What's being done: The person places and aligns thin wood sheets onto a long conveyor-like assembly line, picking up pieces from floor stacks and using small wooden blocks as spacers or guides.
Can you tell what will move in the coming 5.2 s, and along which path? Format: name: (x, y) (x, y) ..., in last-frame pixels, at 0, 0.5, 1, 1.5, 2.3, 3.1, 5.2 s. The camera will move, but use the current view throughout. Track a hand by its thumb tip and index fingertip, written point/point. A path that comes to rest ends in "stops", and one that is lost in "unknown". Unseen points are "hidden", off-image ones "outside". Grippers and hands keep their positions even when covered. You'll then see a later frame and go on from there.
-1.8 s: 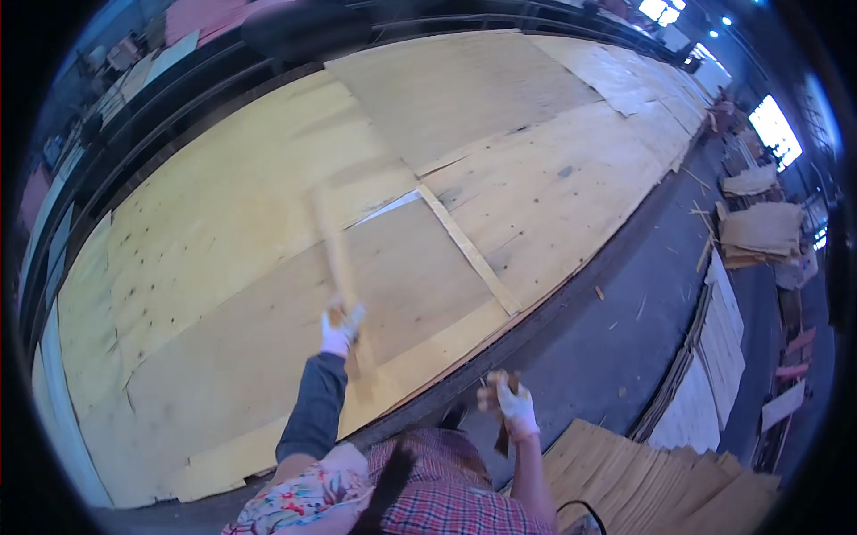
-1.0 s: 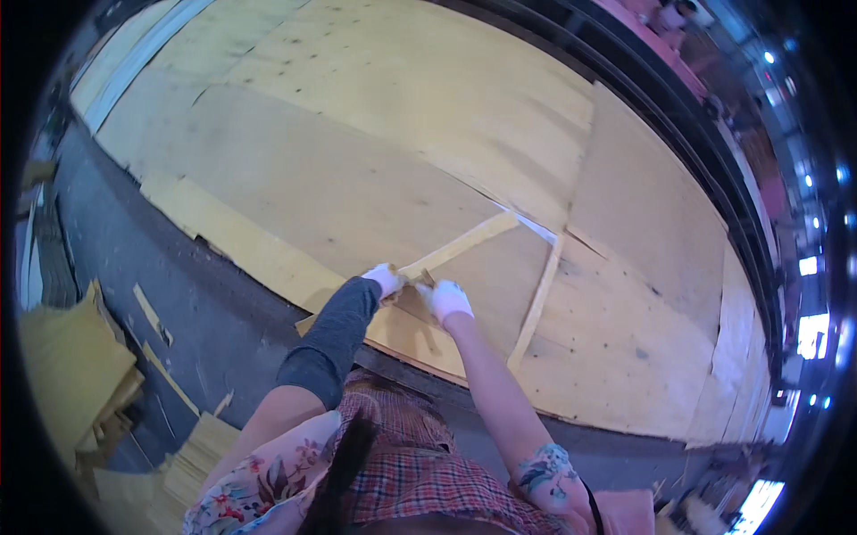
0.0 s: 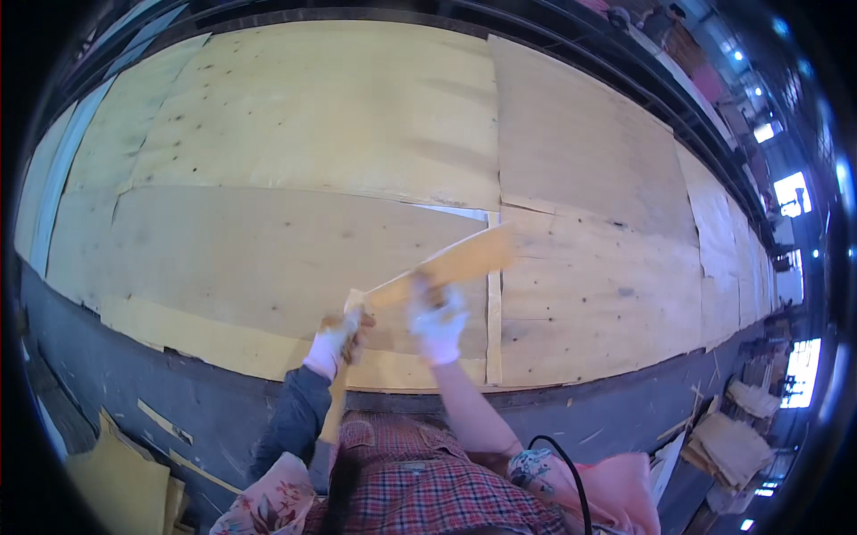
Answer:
metal scraper knife: (431, 294) (451, 290) (485, 291) (488, 287) (471, 213) (556, 362) (622, 229)
long narrow veneer strip: (431, 272) (417, 235) (428, 205) (441, 212) (421, 205) (421, 205) hidden
short veneer strip offcut: (336, 395) (341, 300) (351, 222) (371, 208) (350, 182) (510, 384) hidden
left hand: (354, 320)/(365, 322) (364, 213)/(363, 217) (381, 191)/(376, 192) (398, 192)/(392, 193) (368, 191)/(362, 180) (480, 352)/(486, 332) (536, 317)/(518, 311)
right hand: (419, 288)/(422, 292) (430, 259)/(433, 256) (468, 275)/(473, 263) (472, 270)/(485, 255) (471, 195)/(469, 202) (545, 359)/(543, 352) (615, 197)/(611, 209)

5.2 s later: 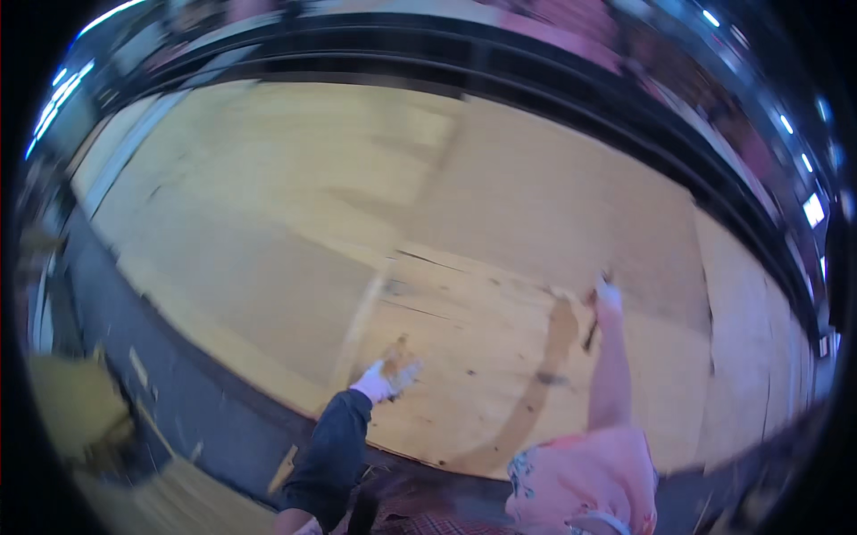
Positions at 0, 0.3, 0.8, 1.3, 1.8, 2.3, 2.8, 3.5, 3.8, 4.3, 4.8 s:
metal scraper knife: (597, 316) (415, 394) (167, 389) (136, 294) (149, 256) (144, 255) (137, 219) (95, 239) (91, 238) (69, 286) (66, 289)
short veneer strip offcut: hidden hidden hidden (115, 296) (136, 243) (139, 250) (122, 238) hidden hidden hidden hidden
left hand: (408, 378)/(405, 370) (266, 436)/(279, 425) (158, 421)/(153, 414) (81, 320)/(77, 324) (114, 269)/(111, 264) (140, 259)/(142, 250) (114, 237)/(119, 238) (97, 329)/(98, 329) (90, 317)/(91, 317) (70, 332)/(73, 339) (55, 339)/(55, 340)
right hand: (592, 275)/(585, 290) (383, 355)/(386, 366) (158, 394)/(167, 393) (127, 287)/(131, 289) (143, 244)/(151, 245) (141, 251)/(148, 257) (139, 196)/(143, 204) (90, 235)/(94, 237) (85, 238)/(88, 242) (65, 289)/(68, 293) (61, 292)/(66, 295)

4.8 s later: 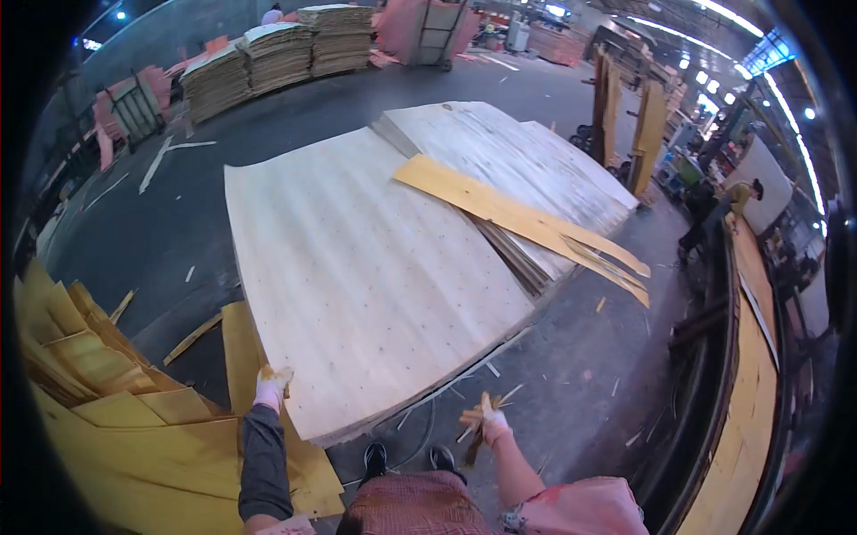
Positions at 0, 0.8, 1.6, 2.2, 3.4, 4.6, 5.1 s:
metal scraper knife: (479, 433) hidden outside hidden hidden outside outside
speckled white veneer sheet: (368, 274) (204, 507) hidden hidden hidden hidden hidden
left hand: (290, 373)/(286, 376) outside unknown
right hand: (485, 394)/(472, 408) (405, 440)/(398, 443) outside unknown

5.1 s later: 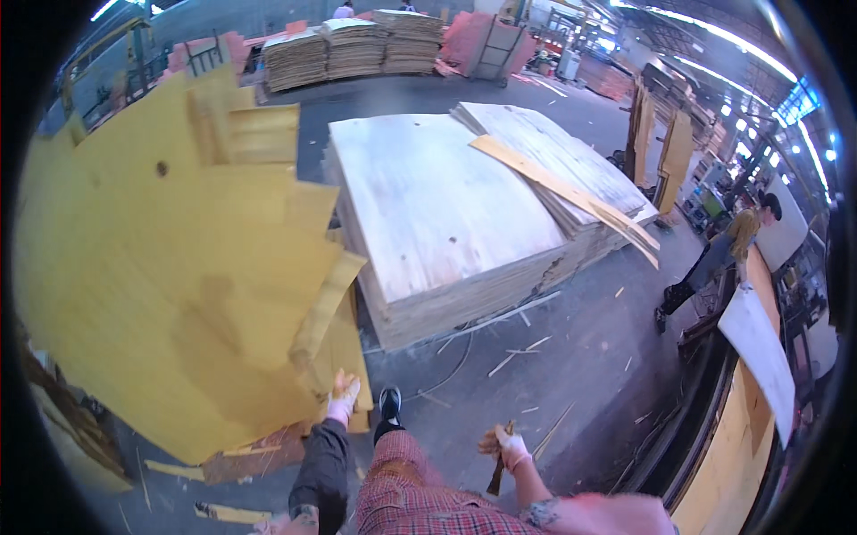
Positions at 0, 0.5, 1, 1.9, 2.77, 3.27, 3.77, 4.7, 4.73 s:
metal scraper knife: (501, 463) (503, 377) (530, 313) hidden hidden hidden hidden hidden hidden
white veneer sheet with knots: (435, 194) (435, 193) (447, 205) (218, 270) hidden hidden hidden hidden hidden
left hand: (355, 386)/(343, 377) (376, 264)/(375, 271) (396, 276)/(392, 285) (329, 521)/(303, 509) unknown
right hand: (496, 425)/(488, 435) (510, 341)/(497, 352) (546, 285)/(535, 289) (401, 356)/(402, 369) (132, 508)/(144, 515) unknown

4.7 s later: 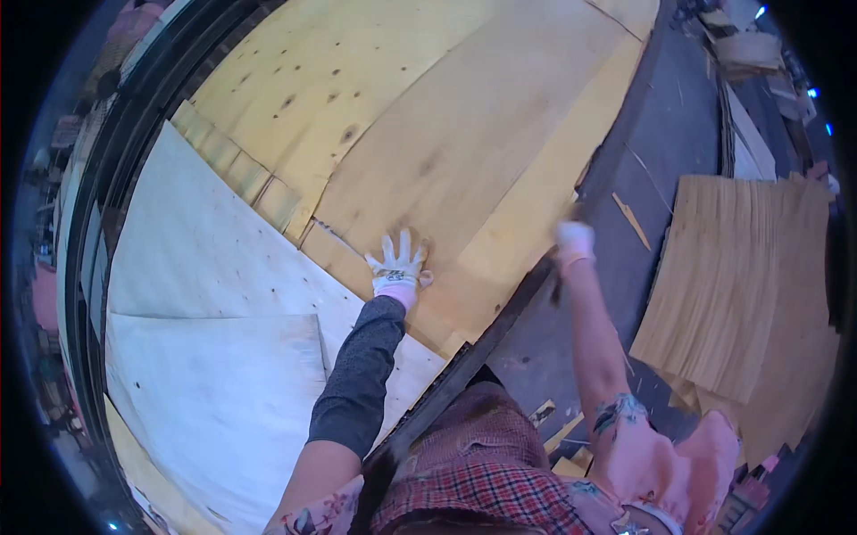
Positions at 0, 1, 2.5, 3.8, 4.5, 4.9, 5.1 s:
metal scraper knife: (562, 265) (340, 393) hidden (508, 199) outside outside outside
white veneer sheet with knots: (214, 405) (236, 437) (379, 113) (361, 130) stops
small veneer scrap strip: hidden (402, 511) (473, 311) (495, 299) (448, 89) (357, 122) (366, 127)
tiny veneer patch: hidden hidden hidden hidden outside outside (275, 3)
left hand: (426, 273)/(423, 242) (398, 516)/(396, 500) (477, 300)/(477, 295) (508, 305)/(502, 290) (454, 78)/(455, 83) (374, 126)/(341, 111) (377, 133)/(351, 125)
right hand: (553, 228)/(553, 232) (294, 368)/(306, 369) (605, 83)/(597, 88) (499, 245)/(479, 240) outside outside (287, 7)/(287, 6)

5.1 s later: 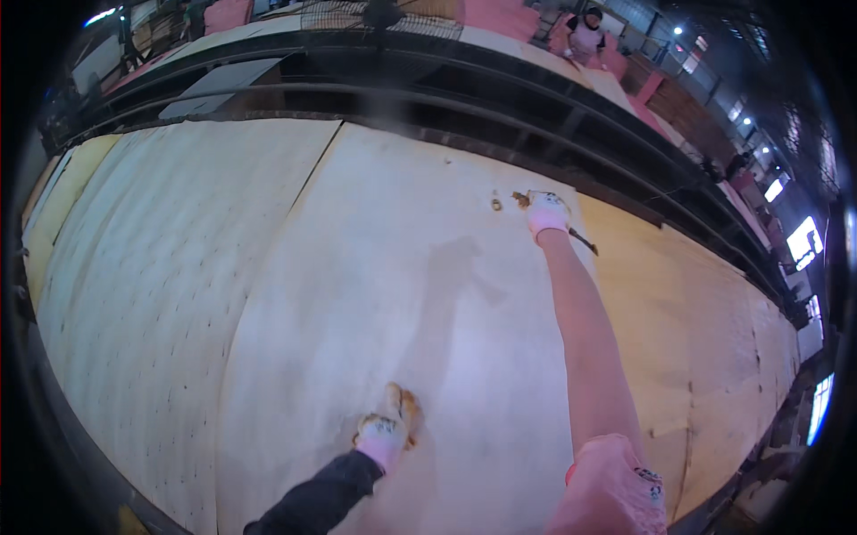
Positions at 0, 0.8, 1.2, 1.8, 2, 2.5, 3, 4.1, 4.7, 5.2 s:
metal scraper knife: (560, 225) (543, 238) (484, 454) hidden hidden hidden hidden hidden hidden hidden
small veneer scrap strip: (406, 412) (416, 414) (392, 438) hidden hidden hidden hidden hidden hidden hidden
tiny veneer patch: (520, 201) (504, 201) (483, 220) hidden hidden hidden hidden hidden hidden hidden
left hand: (404, 429)/(401, 393) (418, 435)/(412, 401) (395, 455)/(396, 430) unknown
right hand: (527, 204)/(529, 202) (516, 242)/(522, 241) (495, 482)/(493, 471) outside outside outside outside unknown

